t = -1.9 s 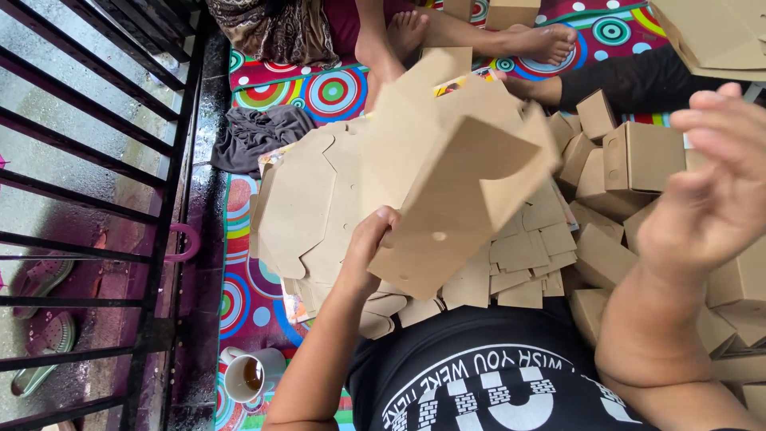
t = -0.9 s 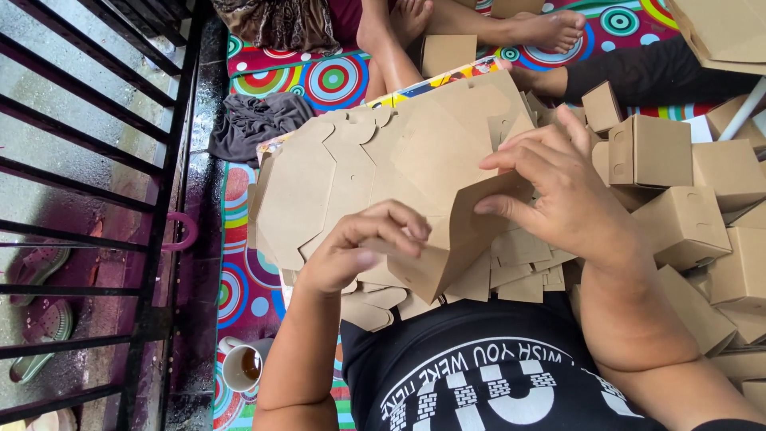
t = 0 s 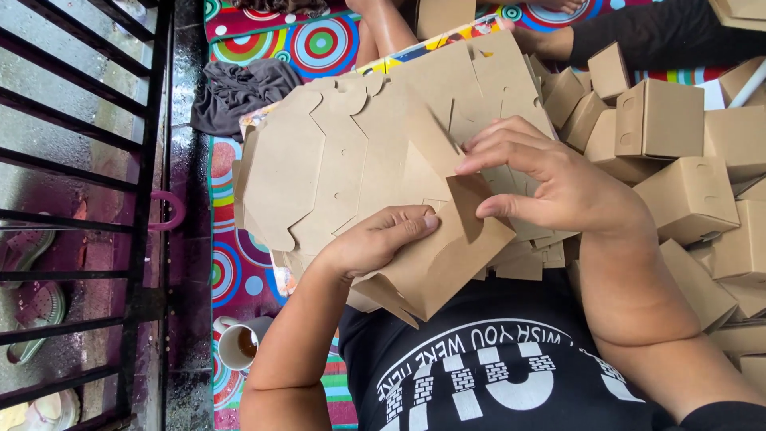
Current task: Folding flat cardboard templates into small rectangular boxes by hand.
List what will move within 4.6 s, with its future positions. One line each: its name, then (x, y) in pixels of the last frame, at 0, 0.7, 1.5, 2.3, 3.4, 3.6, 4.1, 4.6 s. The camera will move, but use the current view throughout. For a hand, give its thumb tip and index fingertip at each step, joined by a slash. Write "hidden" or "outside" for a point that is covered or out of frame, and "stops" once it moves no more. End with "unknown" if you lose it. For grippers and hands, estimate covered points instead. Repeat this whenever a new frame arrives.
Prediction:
brown cardboard box template: (437, 233) (441, 250) (440, 232) (397, 181) (421, 207) (431, 206) (420, 225) (420, 227)
left hand: (430, 220)/(436, 244) (431, 225)/(440, 244) (421, 249)/(390, 214) (326, 235)/(403, 180) (466, 279)/(357, 233) (466, 269)/(363, 235) (469, 280)/(352, 231) (462, 276)/(363, 232)
right hand: (481, 218)/(463, 173) (497, 306)/(447, 226) (486, 277)/(443, 205) (425, 245)/(450, 197) (459, 238)/(446, 167) (460, 237)/(448, 169) (457, 253)/(435, 214) (473, 221)/(446, 219)

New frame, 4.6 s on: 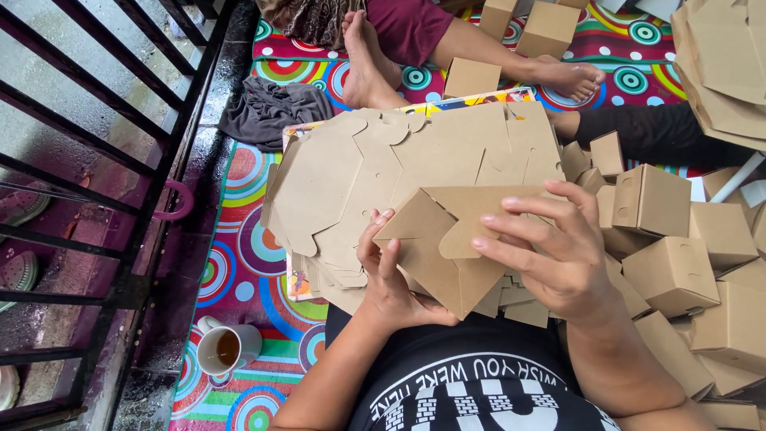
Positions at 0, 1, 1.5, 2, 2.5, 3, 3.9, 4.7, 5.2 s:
brown cardboard box template: (445, 245) (436, 245) (409, 220) (428, 216) (429, 222) (440, 242) (441, 215) (450, 205) (452, 205)
left hand: (469, 303)/(396, 238) (473, 302)/(388, 234) (363, 224)/(410, 211) (376, 221)/(419, 214) (379, 220)/(433, 220) (429, 282)/(375, 200) (428, 258)/(372, 189) (428, 259)/(378, 188) (419, 248)/(390, 187)
right hand: (498, 248)/(475, 241) (474, 259)/(468, 223) (471, 276)/(456, 235) (482, 263)/(496, 225) (459, 261)/(472, 202) (480, 283)/(471, 209) (442, 270)/(470, 192) (442, 272)/(466, 189) (441, 271)/(462, 197)

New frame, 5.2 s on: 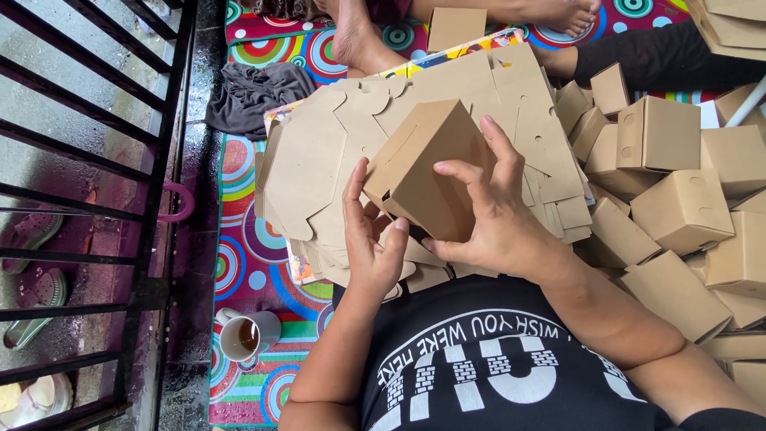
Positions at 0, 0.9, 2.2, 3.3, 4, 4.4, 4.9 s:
brown cardboard box template: (377, 132) (377, 132) (377, 132) (424, 155) (454, 141) (451, 143) (451, 153)
left hand: (401, 225)/(363, 165) (400, 214)/(352, 149) (452, 256)/(437, 194) (425, 275)/(403, 197) (408, 184)/(409, 181) (419, 183)/(415, 177) (435, 191)/(432, 187)
right hand: (431, 244)/(439, 164) (467, 199)/(497, 109) (663, 90)/(674, 80) (497, 180)/(496, 153) (508, 161)/(512, 147) (503, 164)/(509, 151) (471, 184)/(474, 179)

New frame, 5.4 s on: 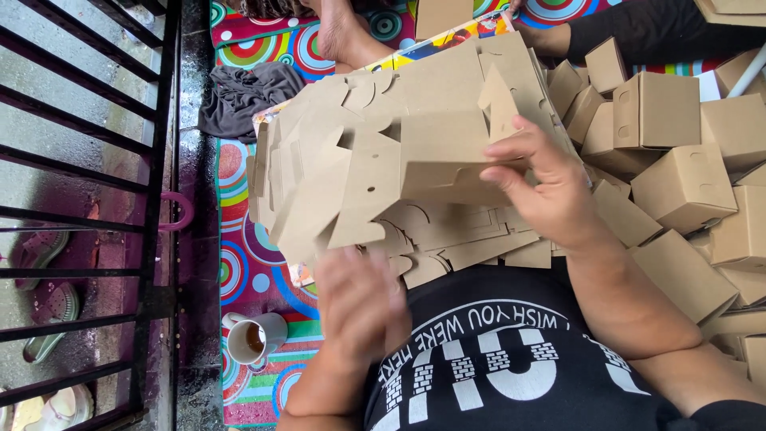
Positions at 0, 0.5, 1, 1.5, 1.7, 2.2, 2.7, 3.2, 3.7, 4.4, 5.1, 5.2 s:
brown cardboard box template: (419, 162) (427, 182) (431, 158) (439, 155) (455, 163) (436, 210) (444, 219) (441, 231) (445, 231) (447, 223) (450, 232) (450, 231)
left hand: (395, 283)/(395, 299) (379, 224)/(354, 202) (446, 188)/(432, 162) (469, 210)/(463, 177) (401, 207)/(408, 201) (424, 250)/(450, 221) (387, 186)/(422, 249) (423, 243)/(429, 253) (427, 232)/(430, 253) (345, 235)/(396, 230) (445, 258)/(433, 211) (426, 250)/(413, 195)
right hand: (486, 175)/(493, 155) (509, 176)/(518, 158) (492, 175)/(498, 158) (467, 191)/(467, 177) (507, 209)/(531, 170) (534, 228)/(533, 134) (485, 226)/(486, 194) (480, 228)/(481, 166) (469, 217)/(455, 177) (481, 277)/(441, 209) (478, 276)/(429, 217) (481, 271)/(432, 219)

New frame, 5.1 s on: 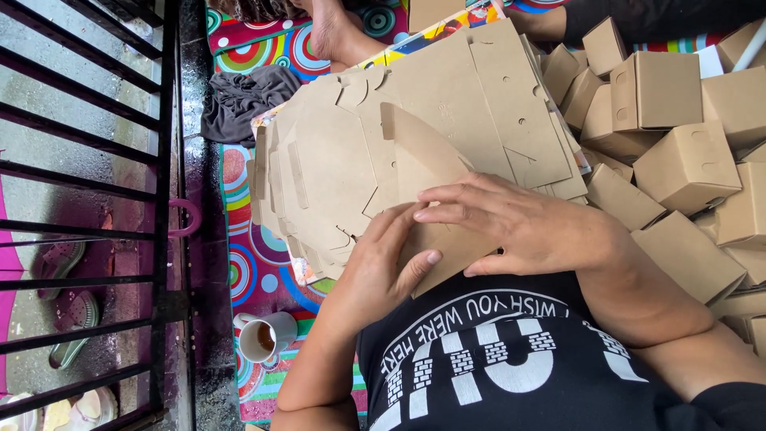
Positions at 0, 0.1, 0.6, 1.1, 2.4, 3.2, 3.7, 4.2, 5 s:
brown cardboard box template: (443, 227) (443, 227) (410, 186) (369, 177) (401, 166) (416, 176) (417, 177) (406, 170) (427, 174)
left hand: (439, 254)/(425, 207) (419, 246)/(405, 191) (343, 217)/(423, 182) (303, 205)/(363, 154) (353, 202)/(408, 169) (356, 193)/(429, 169) (355, 199)/(431, 171) (344, 193)/(410, 169) (370, 195)/(428, 178)
right hand: (473, 270)/(421, 214) (476, 266)/(424, 215) (431, 236)/(466, 177) (542, 149)/(552, 135) (448, 184)/(454, 149) (445, 211)/(444, 166) (437, 225)/(428, 145) (429, 225)/(421, 191) (462, 264)/(437, 132)

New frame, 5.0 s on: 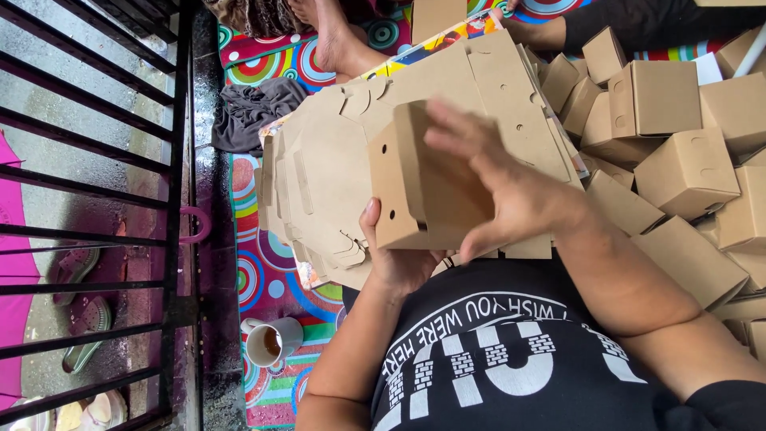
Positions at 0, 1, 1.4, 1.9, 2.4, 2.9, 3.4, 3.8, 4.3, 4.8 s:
brown cardboard box template: (425, 180) (430, 181) (409, 172) (416, 188) (427, 204) (428, 207) (431, 215) (433, 222) (425, 180) (424, 176)
left hand: (369, 201)/(427, 184) (368, 194)/(431, 186) (360, 199)/(419, 171) (461, 247)/(357, 188) (464, 263)/(372, 193) (466, 264)/(380, 198) (468, 268)/(376, 199) (429, 288)/(356, 183) (449, 229)/(359, 175) (410, 233)/(353, 177)
right hand: (458, 268)/(431, 139) (450, 237)/(427, 150) (434, 217)/(410, 170) (454, 201)/(432, 137) (453, 180)/(432, 186) (457, 205)/(443, 202) (453, 217)/(439, 187) (486, 280)/(433, 166) (442, 233)/(444, 128) (440, 229)/(438, 132)

